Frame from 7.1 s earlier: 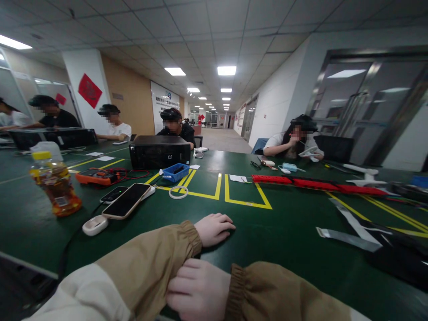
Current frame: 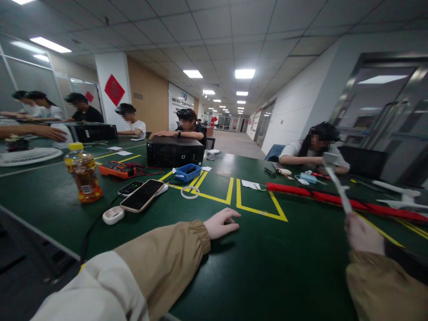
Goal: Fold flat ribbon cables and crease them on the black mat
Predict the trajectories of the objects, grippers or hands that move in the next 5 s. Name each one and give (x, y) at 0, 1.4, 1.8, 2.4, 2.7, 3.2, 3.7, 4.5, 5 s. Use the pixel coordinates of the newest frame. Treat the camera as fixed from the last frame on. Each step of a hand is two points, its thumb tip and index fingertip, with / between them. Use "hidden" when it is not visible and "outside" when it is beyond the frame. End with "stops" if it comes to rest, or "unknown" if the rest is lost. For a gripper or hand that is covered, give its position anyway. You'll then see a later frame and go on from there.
silver flat ribbon cable: (342, 194) (247, 207) (257, 210) (260, 214) (261, 216) (255, 211) (253, 209) (251, 218) (252, 218)
left hand: (238, 227)/(241, 218) (222, 195)/(219, 204) (224, 197)/(221, 206) unknown
right hand: (336, 215)/(332, 218) (264, 221)/(262, 210) (277, 214)/(275, 219) (279, 216)/(278, 227) (279, 216)/(277, 226) (271, 220)/(270, 217) (276, 218)/(269, 215) (262, 227)/(271, 241) (263, 225)/(264, 238)

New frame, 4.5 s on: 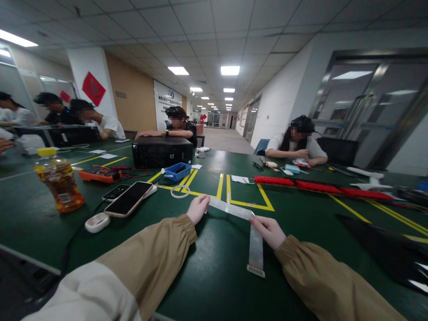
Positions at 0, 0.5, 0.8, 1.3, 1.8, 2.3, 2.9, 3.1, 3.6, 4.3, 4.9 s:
silver flat ribbon cable: (239, 211) (240, 211) (237, 224) (237, 226) (238, 226) (241, 227) (243, 229) (243, 231) (243, 235) (245, 236) (246, 238)
black mat: (389, 250) (389, 250) (389, 250) (389, 250) (389, 250) (389, 250) (389, 250) (383, 245) (372, 237) (360, 228) (270, 205)
left hand: (211, 197)/(211, 203) (210, 202)/(215, 203) (217, 211)/(219, 215) (223, 217)/(221, 215) (223, 218)/(223, 215) (224, 217)/(223, 218) (225, 217)/(225, 218) (226, 219)/(226, 220) (227, 221)/(224, 224) (224, 217)/(223, 223) (225, 219)/(223, 224)
right hand: (250, 218)/(259, 231) (251, 216)/(253, 229) (244, 228)/(255, 241) (244, 229)/(254, 241) (244, 228)/(254, 240) (259, 219)/(263, 226) (340, 225)/(356, 225) unknown

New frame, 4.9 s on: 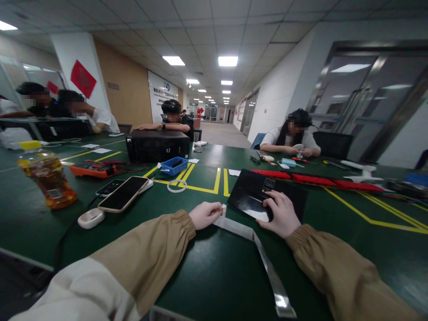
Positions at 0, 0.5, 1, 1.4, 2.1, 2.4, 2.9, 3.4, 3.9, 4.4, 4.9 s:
silver flat ribbon cable: (243, 230) (245, 239) (245, 240) (246, 242) (243, 237) (243, 237) (245, 239) stops
black mat: (267, 198) (246, 216) (241, 223) stops
left hand: (222, 212)/(221, 217) (226, 215)/(221, 220) (222, 218)/(221, 221) (226, 219)/(221, 223) (225, 219)/(226, 206) (226, 221)/(227, 215) (227, 221)/(230, 216) (226, 222)/(227, 222) (226, 226)/(223, 226) (227, 231)/(220, 231) (227, 228)/(233, 227)
right hand: (261, 217)/(266, 207) (248, 239)/(250, 225) (246, 230)/(241, 226) (245, 232)/(241, 231) (244, 234)/(237, 228) (245, 235)/(237, 230) (237, 226)/(231, 213) (234, 214)/(229, 206) (236, 216)/(229, 207) stops

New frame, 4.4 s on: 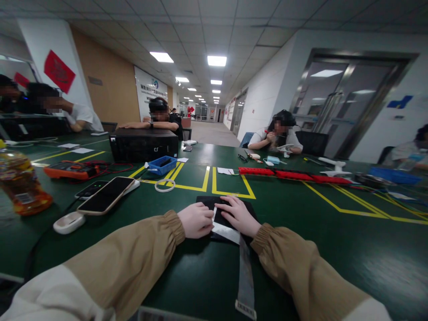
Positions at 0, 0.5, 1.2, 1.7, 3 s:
silver flat ribbon cable: (231, 235) (230, 235) (233, 233) (231, 225) (240, 230)
black mat: (227, 219) (227, 219) (227, 219) (226, 215) (250, 225)
left hand: (213, 227)/(207, 227) (213, 224)/(219, 222) (217, 217)/(223, 207) (212, 216)/(220, 212) (219, 236)/(230, 235)
right hand: (223, 212)/(215, 206) (224, 211)/(216, 207) (227, 203)/(226, 199) (226, 205)/(227, 200) (276, 183)/(271, 186)

